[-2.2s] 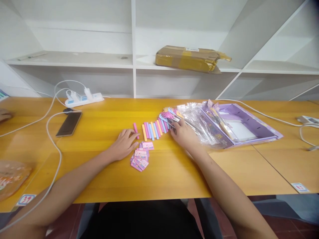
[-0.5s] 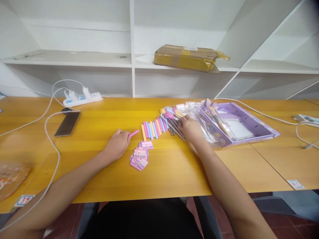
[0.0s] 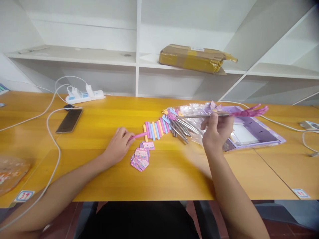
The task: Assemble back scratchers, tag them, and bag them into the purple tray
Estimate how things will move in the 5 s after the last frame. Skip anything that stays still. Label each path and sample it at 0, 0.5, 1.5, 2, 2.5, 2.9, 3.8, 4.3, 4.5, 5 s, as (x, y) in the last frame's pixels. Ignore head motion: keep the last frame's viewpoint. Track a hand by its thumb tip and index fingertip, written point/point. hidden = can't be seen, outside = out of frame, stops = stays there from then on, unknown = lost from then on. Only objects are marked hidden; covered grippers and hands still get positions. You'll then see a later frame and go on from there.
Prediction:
pink handle grip: (139, 136) (142, 142) (139, 139) (139, 141) (140, 143) (141, 140) (137, 140) (138, 141) (137, 142) (139, 144)
telescopic metal rod with pink claw: (219, 115) (174, 130) (173, 130) (172, 131) (172, 132) (170, 130) (162, 133) (161, 135) (159, 137) (158, 138)
left hand: (134, 138)/(134, 138) (138, 145)/(137, 146) (134, 142)/(135, 143) (135, 143)/(135, 146) (136, 145)/(137, 147) (136, 143)/(137, 145) (133, 142)/(136, 141) (133, 143)/(139, 140) (134, 145)/(139, 142) (136, 146)/(141, 143)
right hand: (215, 114)/(213, 116) (183, 124)/(177, 127) (182, 125)/(175, 131) (181, 127)/(174, 130) (178, 129)/(171, 132) (180, 125)/(171, 127) (178, 127)/(173, 125) (174, 130)/(170, 132) (170, 133)/(167, 134) (168, 136)/(165, 134)

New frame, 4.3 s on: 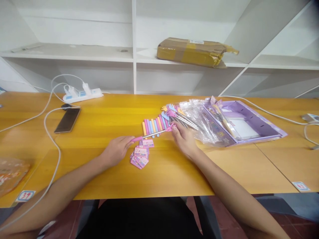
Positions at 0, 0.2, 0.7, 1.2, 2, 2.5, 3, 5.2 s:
pink handle grip: (137, 139) (136, 140) (138, 142) (138, 141) (119, 142) (104, 152) (111, 145) (86, 143)
telescopic metal rod with pink claw: (159, 132) (158, 134) (157, 136) (155, 135) (163, 139) (177, 147) (178, 135) (167, 141)
left hand: (132, 142)/(138, 138) (133, 143)/(138, 140) (135, 144)/(140, 141) (136, 141)/(140, 142) (113, 145)/(112, 146) (100, 154)/(97, 157) (106, 149)/(102, 150) (88, 140)/(81, 145)
right hand: (172, 127)/(169, 129) (169, 130)/(166, 132) (167, 133)/(164, 131) (164, 132)/(162, 131) (201, 138)/(195, 133) (246, 143)/(243, 139) (232, 130)/(230, 135) (248, 143)/(244, 137)

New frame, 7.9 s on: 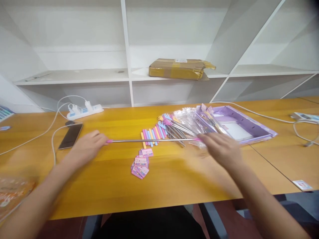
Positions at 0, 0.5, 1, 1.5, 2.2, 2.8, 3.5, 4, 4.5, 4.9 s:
pink handle grip: (107, 141) (94, 148) (103, 153) (137, 143) (139, 147) (140, 148) (138, 147) (136, 156) (146, 147) (169, 140)
telescopic metal rod with pink claw: (157, 140) (172, 147) (175, 143) (154, 134) (150, 133) (150, 136) (147, 135) (148, 138) (158, 138) (165, 125)
clear plastic sleeve: hidden hidden hidden hidden (199, 133) (199, 131) (185, 127) (130, 153) (144, 158) (110, 134)
left hand: (104, 143)/(107, 144) (93, 150)/(93, 151) (99, 155)/(104, 154) (133, 146)/(138, 145) (136, 157)/(142, 151) (136, 157)/(143, 152) (138, 155)/(143, 153) (142, 158)/(144, 157) (143, 160)/(144, 164) (121, 138)/(122, 141)
right hand: (207, 141)/(198, 138) (247, 149)/(241, 144) (233, 139)/(230, 138) (174, 130)/(179, 131) (197, 130)/(205, 126) (197, 128)/(202, 125) (181, 127)/(182, 127) (146, 164)/(145, 162) (148, 145)/(147, 145) (166, 132)/(163, 136)

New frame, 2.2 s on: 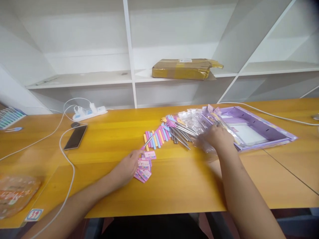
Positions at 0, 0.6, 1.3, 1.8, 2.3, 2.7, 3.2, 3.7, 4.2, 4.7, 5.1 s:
pink handle grip: (142, 150) (142, 151) (140, 150) (137, 159) (149, 151) (172, 144) hidden hidden hidden hidden hidden
telescopic metal rod with pink claw: (153, 135) (153, 139) (149, 138) (150, 141) (160, 141) (168, 128) (152, 150) (146, 153) (148, 146) (151, 145) (148, 147)
clear plastic sleeve: (205, 136) (204, 134) (189, 130) (132, 156) (146, 162) (112, 137) (117, 145) (97, 145) (97, 141) (101, 140) (103, 141)
left hand: (138, 160)/(144, 154) (138, 160)/(145, 155) (140, 159)/(146, 157) (144, 162)/(147, 160) (145, 164)/(146, 168) (122, 141)/(124, 143) (139, 157)/(138, 154) (130, 148)/(129, 149) (128, 144)/(130, 142) (126, 143)/(128, 143) (131, 146)/(133, 145)
right hand: (203, 132)/(211, 128) (203, 130)/(208, 128) (185, 130)/(186, 130) (148, 168)/(147, 166) (151, 149)/(149, 148) (169, 135)/(166, 140) (149, 157)/(152, 158) (156, 150)/(157, 154) (158, 146)/(158, 147) (160, 145)/(160, 145) (157, 147)/(158, 148)

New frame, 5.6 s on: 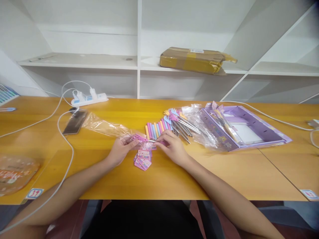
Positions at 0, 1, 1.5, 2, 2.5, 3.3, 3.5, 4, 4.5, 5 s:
pink handle grip: (163, 143) (148, 143) (143, 141) (141, 146) (138, 145) (141, 147) (142, 148) (141, 148) (143, 149) (148, 173)
telescopic metal rod with pink claw: (146, 140) (126, 136) (118, 130) (120, 130) (117, 126) (125, 129) (125, 130) (124, 128) (131, 125) (158, 143)
clear plastic sleeve: (113, 129) (117, 131) (113, 128) (118, 128) (122, 130) (126, 131) (126, 131) (126, 131) (133, 130) (155, 156)
left hand: (139, 141)/(140, 139) (133, 134)/(136, 137) (130, 132)/(134, 135) (137, 140)/(141, 143) (139, 142)/(143, 145) (148, 159)/(148, 154) (149, 160)/(149, 154) (148, 157)/(148, 151) (147, 158)/(149, 149) (148, 181)/(147, 179)
right hand: (156, 142)/(157, 143) (155, 145)/(154, 147) (155, 146)/(154, 144) (152, 153)/(153, 146) (152, 164)/(151, 142) (152, 154)/(152, 154) (151, 154)/(151, 153) (150, 155)/(155, 153) (150, 153)/(157, 159) (154, 146)/(154, 149)

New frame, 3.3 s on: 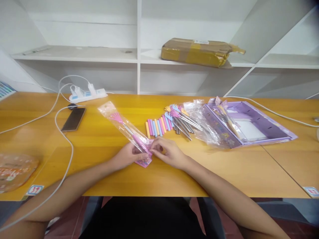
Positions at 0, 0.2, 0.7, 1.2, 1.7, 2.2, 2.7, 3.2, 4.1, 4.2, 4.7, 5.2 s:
pink handle grip: (141, 145) (142, 146) (141, 145) (143, 146) (148, 170) (140, 199) (140, 200) (140, 200) (141, 201) stops
telescopic metal rod with pink claw: (124, 125) (124, 126) (124, 125) (130, 122) (158, 141) (141, 163) (142, 163) (140, 164) (145, 165) stops
clear plastic sleeve: (126, 128) (126, 128) (126, 128) (132, 127) (155, 153) (143, 175) (144, 178) (143, 176) (145, 179) stops
pink label card: (150, 143) (150, 143) (150, 143) (150, 143) (150, 143) (150, 143) (151, 143) (152, 142) (152, 133) (152, 133) (150, 135) (149, 137)
left hand: (149, 156)/(149, 152) (150, 158)/(149, 151) (148, 154)/(148, 148) (147, 155)/(149, 146) (148, 179)/(147, 177) (139, 137)/(138, 132) (141, 141)/(139, 137) (136, 133)/(136, 135) (144, 141)/(149, 136) stops
right hand: (152, 152)/(152, 151) (151, 151)/(151, 151) (151, 152)/(156, 151) (150, 150)/(157, 157) (154, 143)/(154, 146) (146, 155)/(150, 166) (149, 155)/(149, 151) (160, 137)/(160, 138) (157, 135)/(158, 135) (157, 135)/(158, 135) (157, 137)/(154, 134) (158, 138)/(150, 134)

